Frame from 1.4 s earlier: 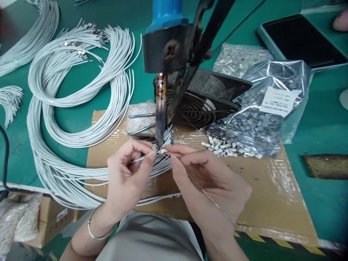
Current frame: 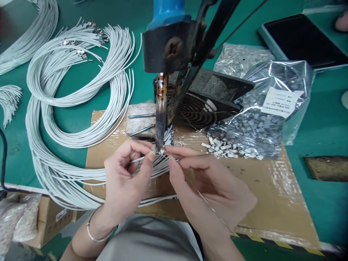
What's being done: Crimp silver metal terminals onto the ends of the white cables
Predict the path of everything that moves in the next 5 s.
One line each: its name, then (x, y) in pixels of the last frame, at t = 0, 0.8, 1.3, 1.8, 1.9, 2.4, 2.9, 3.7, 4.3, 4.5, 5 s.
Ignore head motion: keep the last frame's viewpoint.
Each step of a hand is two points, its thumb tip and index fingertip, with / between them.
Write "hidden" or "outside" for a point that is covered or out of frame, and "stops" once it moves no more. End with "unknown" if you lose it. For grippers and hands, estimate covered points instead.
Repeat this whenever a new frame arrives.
white cable: (137, 159) (137, 160) (136, 160) (137, 160) (137, 160) (137, 160) (138, 161) (158, 204) (150, 217) stops
thin solder wire: (200, 194) (200, 194) (198, 192) (199, 192) (199, 193) (198, 191) (197, 192) (235, 196) (262, 200) (243, 197) (273, 196)
small silver terminal: (163, 151) (163, 152) (162, 152) (162, 153) (162, 152) (162, 152) (163, 153) (184, 198) (180, 223) stops
left hand: (154, 151)/(153, 157) (155, 152)/(152, 158) (155, 152)/(153, 158) (154, 152)/(153, 159) (153, 152)/(152, 159) (154, 152)/(154, 158) (155, 153)/(154, 159) (149, 216)/(157, 215) (116, 178)/(115, 177) (115, 179)/(115, 178) (125, 192)/(130, 200)

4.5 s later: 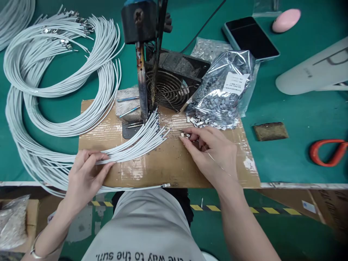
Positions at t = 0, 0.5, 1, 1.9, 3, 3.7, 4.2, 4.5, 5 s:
white cable: hidden (138, 165) (143, 159) (141, 166) (143, 167) (142, 168) (141, 170) (141, 166) (141, 160)
thin solder wire: (212, 158) (229, 150) (232, 152) (197, 167) (194, 171) (193, 170) (189, 172) (186, 172) (184, 173)
small silver terminal: hidden (200, 135) (201, 134) hidden hidden (166, 177) (161, 166) (159, 164) hidden
left hand: (109, 161)/(109, 159) (119, 169)/(124, 174) (142, 160)/(143, 163) (163, 162)/(160, 171) (161, 161)/(151, 167) (158, 167)/(153, 177) (153, 161)/(152, 169) (155, 156)/(153, 162) (156, 153)/(155, 158)
right hand: (183, 137)/(182, 133) (197, 133)/(203, 136) (199, 134)/(202, 134) (170, 157)/(168, 157) (163, 162)/(160, 158) (162, 168)/(161, 173) (159, 161)/(158, 165) (159, 160)/(156, 162) (161, 160)/(155, 158)

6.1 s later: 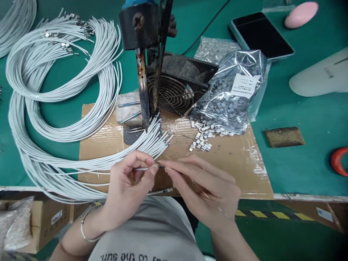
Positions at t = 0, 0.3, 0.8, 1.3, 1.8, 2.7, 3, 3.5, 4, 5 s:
white cable: (141, 170) (139, 167) (141, 167) (137, 164) (141, 164) (141, 161) (137, 156) (131, 150) (130, 145) (129, 139)
thin solder wire: (198, 186) (197, 176) (186, 176) (189, 175) (200, 174) (195, 175) (208, 181) (193, 175) (191, 168) (190, 159)
small silver terminal: hidden (164, 171) (159, 169) (164, 163) (162, 163) (162, 159) (158, 152) (152, 142) (151, 138) (150, 131)
left hand: (154, 164)/(156, 169) (153, 160)/(154, 166) (153, 159)/(151, 166) (150, 158)/(149, 164) (154, 160)/(154, 165) (154, 158)/(153, 163) (151, 153)/(149, 157) (143, 144)/(144, 148) (144, 142)/(143, 143) (145, 134)/(142, 135)
right hand: (171, 168)/(159, 162) (164, 165)/(161, 162) (160, 162)/(157, 165) (164, 162)/(163, 161) (165, 156)/(160, 158) (167, 154)/(158, 151) (185, 152)/(180, 153) (164, 157)/(169, 159) (162, 150)/(167, 154) (160, 140)/(164, 144)

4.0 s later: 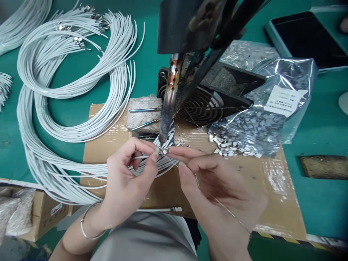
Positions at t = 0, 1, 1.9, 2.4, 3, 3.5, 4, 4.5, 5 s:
white cable: (140, 157) (139, 150) stops
thin solder wire: (215, 199) (215, 190) (216, 193) (215, 193) (214, 194) (213, 195) (211, 194) (210, 192) (209, 191)
small silver terminal: (165, 152) (164, 145) stops
left hand: (155, 154)/(155, 157) (157, 146)/(155, 149) (156, 146)/(155, 150) (156, 146)/(155, 151) (156, 147)/(154, 151) (156, 147)/(155, 152) (156, 146)/(155, 151) (158, 149)/(155, 151) (157, 146)/(155, 153)
right hand: (176, 167)/(184, 176) (175, 156)/(182, 165) (173, 158)/(181, 165) (174, 159)/(180, 166) (172, 159)/(178, 165) (173, 159)/(179, 164) (172, 158)/(178, 165) (171, 158)/(177, 165) (171, 159)/(176, 162)

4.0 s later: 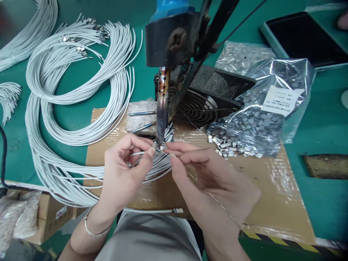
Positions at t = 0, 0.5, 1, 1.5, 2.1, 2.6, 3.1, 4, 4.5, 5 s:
white cable: (137, 154) (137, 154) (137, 155) (138, 154) (139, 155) (144, 177) (164, 234) hidden hidden hidden
white cable: hidden hidden hidden hidden hidden hidden hidden hidden (149, 181) (166, 208)
thin solder wire: (208, 194) (207, 192) (206, 191) (205, 190) (205, 191) (347, 213) outside (211, 183) (214, 194) (218, 205)
brown sponge pad: (327, 166) (327, 166) (327, 166) (327, 166) (327, 166) (327, 166) (341, 175) (155, 161) (282, 174) (334, 183)
small silver terminal: (163, 147) (163, 148) (163, 148) (163, 149) (163, 150) (168, 174) (186, 249) hidden hidden hidden
left hand: (155, 148)/(153, 153) (157, 151)/(153, 153) (155, 148)/(154, 155) (156, 149)/(154, 154) (158, 153)/(155, 155) (157, 173)/(157, 181) (164, 238)/(175, 242) (149, 159)/(151, 149) (143, 184)/(148, 186) (162, 204)/(166, 196)

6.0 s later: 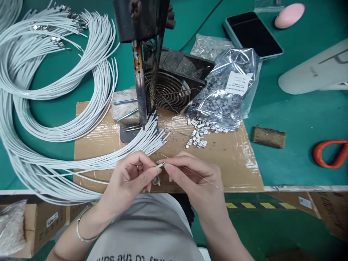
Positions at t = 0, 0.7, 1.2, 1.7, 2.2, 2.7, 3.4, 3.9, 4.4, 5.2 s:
white cable: (145, 171) (142, 174) (139, 166) (140, 164) (141, 165) (138, 165) (131, 162) (134, 162) stops
thin solder wire: (193, 172) (203, 179) (181, 179) (185, 176) (198, 167) (221, 171) (248, 175) (213, 163) (197, 164) (196, 166)
small silver terminal: hidden hidden hidden hidden hidden hidden (201, 145) (175, 151) (157, 159) (159, 157)
left hand: (161, 166)/(153, 176) (158, 165)/(152, 179) (156, 156)/(152, 164) (157, 156)/(155, 162) (160, 162)/(156, 165) (156, 160)/(151, 164) (147, 153)/(146, 160) (151, 152)/(150, 159) (152, 157)/(150, 161) (151, 156)/(151, 160)
right hand: (164, 165)/(160, 165) (164, 167)/(161, 176) (159, 161)/(154, 164) (164, 162)/(156, 157) (173, 154)/(168, 161) (196, 151)/(195, 165) (204, 146)/(206, 146) (176, 149)/(179, 150) (158, 154)/(158, 157) (166, 151)/(158, 152)

